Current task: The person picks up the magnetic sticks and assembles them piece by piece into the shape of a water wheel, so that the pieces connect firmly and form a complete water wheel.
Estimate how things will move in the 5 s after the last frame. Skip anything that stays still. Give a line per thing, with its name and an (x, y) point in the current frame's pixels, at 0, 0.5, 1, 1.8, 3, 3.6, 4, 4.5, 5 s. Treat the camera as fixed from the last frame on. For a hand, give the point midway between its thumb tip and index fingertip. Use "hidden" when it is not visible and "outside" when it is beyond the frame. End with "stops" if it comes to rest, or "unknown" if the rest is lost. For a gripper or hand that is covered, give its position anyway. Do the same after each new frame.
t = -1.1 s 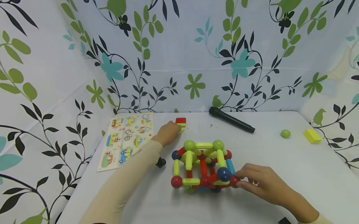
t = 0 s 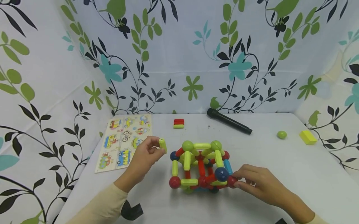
lime green magnetic stick: (163, 145) (180, 171) (194, 179) stops
green magnetic ball: (282, 135) (282, 135) (282, 135) (282, 135) (281, 134) (280, 134) (266, 127) (211, 141) hidden
left hand: (162, 146) (179, 171) (193, 180) (193, 177) (180, 180) (174, 182) stops
right hand: (229, 181) (229, 181) (229, 182) (230, 182) (278, 135) (277, 135) (260, 126) (209, 145) (187, 181)

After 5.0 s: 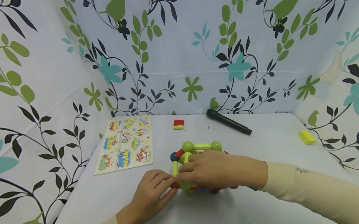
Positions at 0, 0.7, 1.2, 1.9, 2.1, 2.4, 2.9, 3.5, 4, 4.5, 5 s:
right hand: (187, 182) (188, 182) (183, 182) (180, 181) (180, 180) (178, 179) (177, 176) (193, 162) (228, 168) (234, 179) (231, 185)

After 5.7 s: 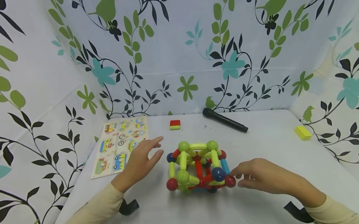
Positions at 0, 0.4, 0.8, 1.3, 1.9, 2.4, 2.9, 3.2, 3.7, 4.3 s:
lime green magnetic stick: (175, 128) (175, 128) (177, 128) (176, 128) (171, 128) (163, 156) (172, 175) (174, 176) (177, 178) (178, 179)
left hand: (162, 144) (168, 130) (171, 130) (169, 130) (168, 132) (163, 160) (171, 178) (173, 179) (176, 180) (177, 178)

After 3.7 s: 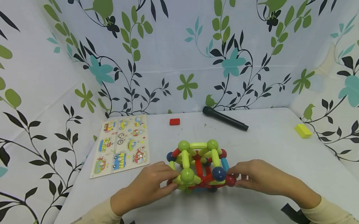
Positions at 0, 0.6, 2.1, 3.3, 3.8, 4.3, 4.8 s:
red magnetic stick: (174, 123) (174, 123) (176, 124) (174, 127) (171, 127) (193, 152) (204, 174)
left hand: (177, 181) (177, 179) (171, 125) (170, 129) (169, 130) (189, 153) (200, 175)

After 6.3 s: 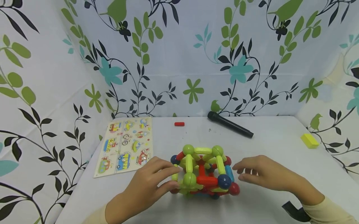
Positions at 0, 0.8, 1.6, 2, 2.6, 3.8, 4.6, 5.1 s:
red magnetic stick: (179, 124) (179, 124) (179, 124) (178, 125) (197, 117) (236, 181) (237, 185) hidden
left hand: (179, 179) (175, 185) (177, 187) stops
right hand: (231, 173) (192, 123) (177, 125) (176, 127) (193, 121) (226, 183) (221, 186) (221, 186)

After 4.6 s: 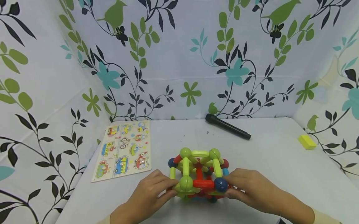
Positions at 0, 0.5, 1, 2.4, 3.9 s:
magnetic stick-and-ball wheel: (200, 175) (200, 175) (200, 175) (200, 175) (200, 144)
lime green magnetic stick: (196, 189) (196, 189) (196, 189) (196, 190) (197, 150)
green magnetic ball: (186, 184) (186, 184) (186, 184) (186, 183) (190, 144)
lime green magnetic stick: (178, 187) (178, 187) (178, 187) (177, 187) (183, 150)
red magnetic stick: (204, 184) (204, 184) (204, 184) (204, 184) (204, 144)
red magnetic stick: (229, 186) hidden hidden (230, 189) (223, 150)
left hand: (176, 189) (176, 188) (176, 188) (172, 189) (177, 151)
right hand: (218, 188) (218, 189) (217, 191) (224, 191) (221, 151)

